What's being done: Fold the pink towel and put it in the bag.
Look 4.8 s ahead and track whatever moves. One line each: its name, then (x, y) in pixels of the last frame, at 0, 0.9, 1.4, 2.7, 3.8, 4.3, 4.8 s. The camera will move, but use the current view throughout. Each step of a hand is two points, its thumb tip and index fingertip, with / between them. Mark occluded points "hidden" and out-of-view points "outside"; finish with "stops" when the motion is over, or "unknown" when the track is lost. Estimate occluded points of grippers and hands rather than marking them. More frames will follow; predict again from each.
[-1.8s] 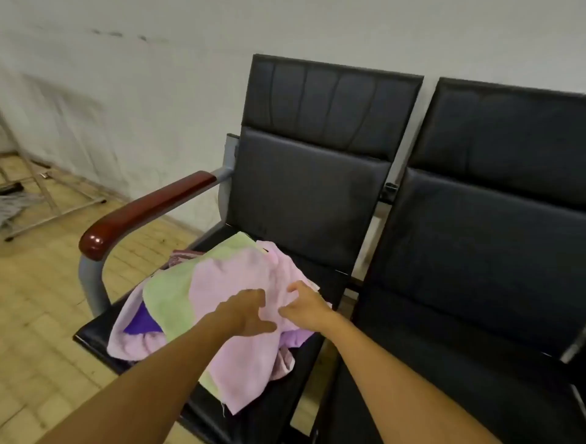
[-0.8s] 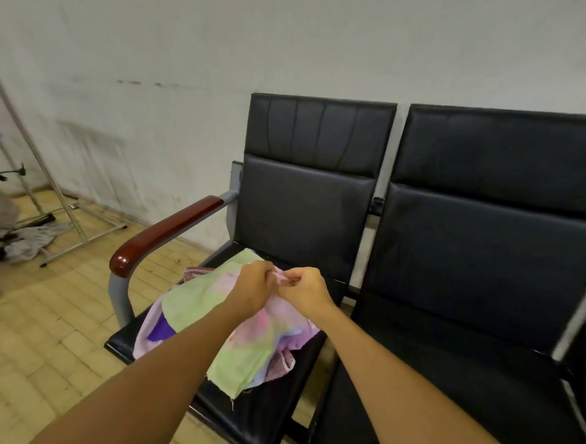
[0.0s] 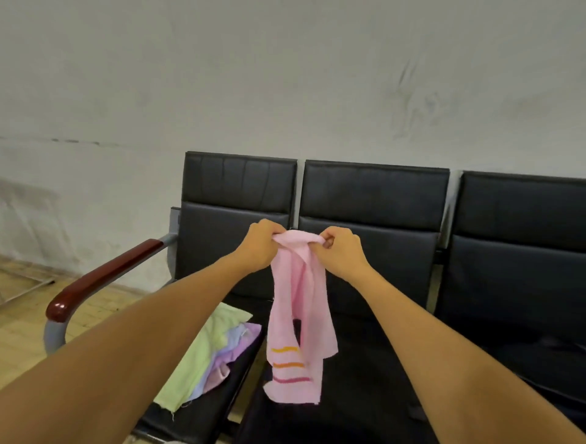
pink towel with stripes: (300, 311) (342, 335) (363, 313) (361, 325) (345, 316) (332, 324) (343, 330)
left hand: (269, 239)/(284, 244) (365, 246)/(357, 248) (341, 210)/(346, 208) (336, 231)/(331, 231) (326, 255)/(322, 252) (317, 239)/(323, 243) (289, 250)/(291, 257)
right hand: (315, 242)/(316, 245) (382, 230)/(370, 240) (373, 231)/(371, 222) (381, 238)/(374, 247) (389, 207)/(381, 211) (376, 254)/(371, 252) (400, 261)/(401, 264)

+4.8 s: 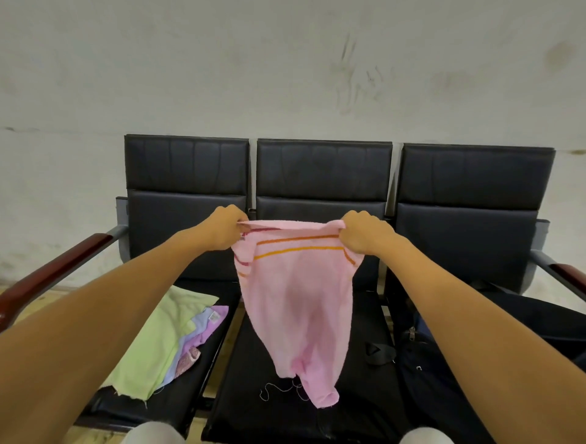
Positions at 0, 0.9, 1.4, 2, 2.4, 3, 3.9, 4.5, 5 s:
pink towel with stripes: (299, 298) (297, 300) (300, 304) (308, 250) (302, 215) (291, 352) (289, 377) (289, 371) (287, 365)
left hand: (243, 230)/(246, 236) (251, 235)/(247, 247) (246, 251)/(251, 253) (254, 179)/(257, 183) (263, 183)/(263, 183) (254, 345)/(253, 332) (260, 332)/(249, 336) (253, 315)/(253, 317) (248, 307)/(246, 303)
right hand: (346, 230)/(347, 233) (325, 260)/(342, 260) (326, 266)/(335, 261) (364, 181)/(361, 183) (373, 177)/(373, 181) (347, 344)/(354, 337) (339, 338)/(345, 347) (332, 325)/(334, 328) (332, 308)/(331, 311)

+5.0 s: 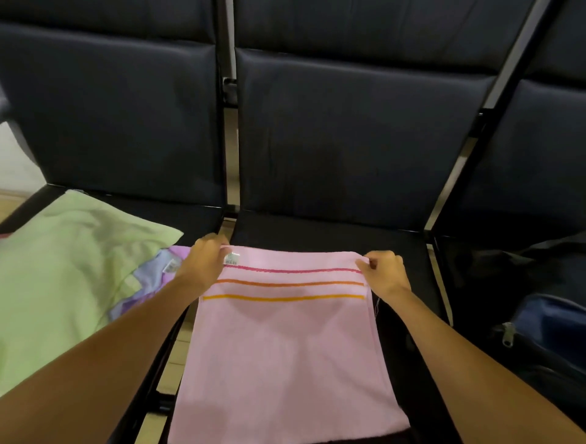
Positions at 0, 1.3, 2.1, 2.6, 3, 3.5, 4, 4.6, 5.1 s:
pink towel with stripes: (287, 348) (331, 386) (329, 360) (310, 353) (311, 348) (316, 348) (314, 346) (327, 336) (327, 342)
left hand: (226, 256)/(223, 248) (195, 300)/(192, 295) (177, 280)/(196, 277) (143, 264)/(167, 256) (160, 261)/(177, 246) (177, 271)/(195, 258) (155, 258)/(169, 248) (161, 248)/(173, 236) (161, 257)/(174, 263)
right hand: (360, 262)/(358, 267) (515, 306)/(502, 305) (490, 289)/(492, 276) (463, 279)/(475, 280) (479, 295)/(481, 279) (484, 287)/(484, 271) (479, 286)/(479, 271) (496, 285)/(528, 291) (500, 289)/(498, 271)

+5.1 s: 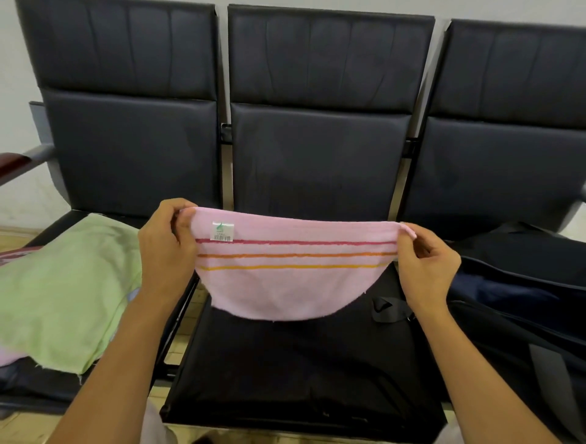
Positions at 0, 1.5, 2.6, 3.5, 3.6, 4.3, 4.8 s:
pink towel with stripes: (293, 265) (294, 329) (296, 325) (305, 266) (313, 263) (301, 278) (309, 280)
left hand: (188, 208)/(197, 207) (304, 274)/(312, 260) (310, 261)/(305, 255) (263, 231)/(270, 224) (263, 230)/(269, 220) (273, 245)/(267, 240) (274, 234)/(273, 238)
right hand: (404, 231)/(401, 220) (312, 269)/(306, 257) (311, 273)/(309, 257) (365, 233)/(367, 217) (367, 231)/(367, 216) (348, 234)/(349, 224) (358, 232)/(351, 229)

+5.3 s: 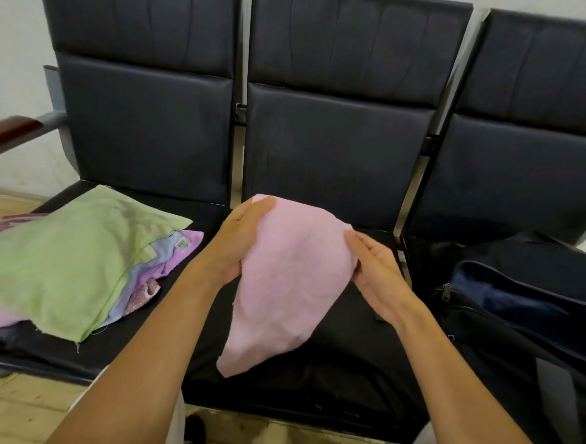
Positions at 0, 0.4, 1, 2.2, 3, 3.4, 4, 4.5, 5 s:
pink towel with stripes: (288, 276) (281, 263) (317, 278) (296, 278) (275, 283) (268, 285) (269, 287) (283, 282) (285, 279)
left hand: (269, 196)/(273, 193) (250, 193)/(258, 198) (289, 227)/(296, 233) (251, 244)/(248, 236) (234, 234)/(239, 220) (228, 226)/(235, 211) (229, 236)/(232, 225) (251, 251)/(258, 240) (253, 248)/(257, 238)
right hand: (344, 235)/(333, 230) (314, 265)/(310, 250) (344, 234)/(343, 225) (332, 247)/(322, 237) (320, 253)/(304, 255) (310, 265)/(299, 261) (316, 262)/(312, 250) (322, 263)/(324, 249) (323, 270)/(322, 260)

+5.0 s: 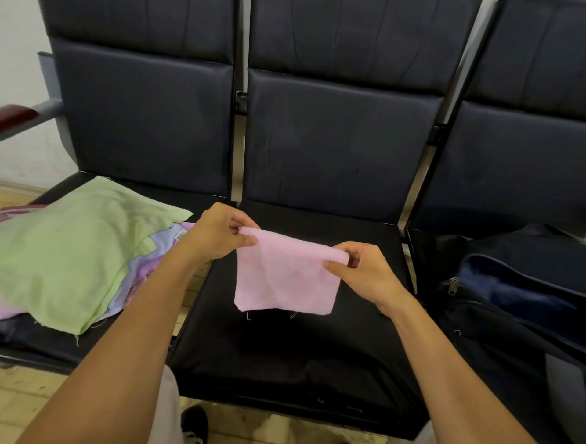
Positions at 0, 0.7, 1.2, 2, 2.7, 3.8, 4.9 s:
pink towel with stripes: (287, 273) (292, 287) (314, 279) (320, 272) (319, 263) (315, 274) (330, 275)
left hand: (254, 241)/(259, 230) (307, 246)/(315, 231) (311, 264)/(308, 248) (279, 272)/(296, 246) (277, 222)/(290, 218) (280, 210)/(291, 218) (291, 257)/(288, 238)
right hand: (326, 263)/(325, 253) (300, 269)/(305, 252) (319, 246)/(322, 247) (343, 232)/(348, 202) (351, 228)/(359, 197) (360, 242)/(359, 244) (354, 235)/(352, 236)

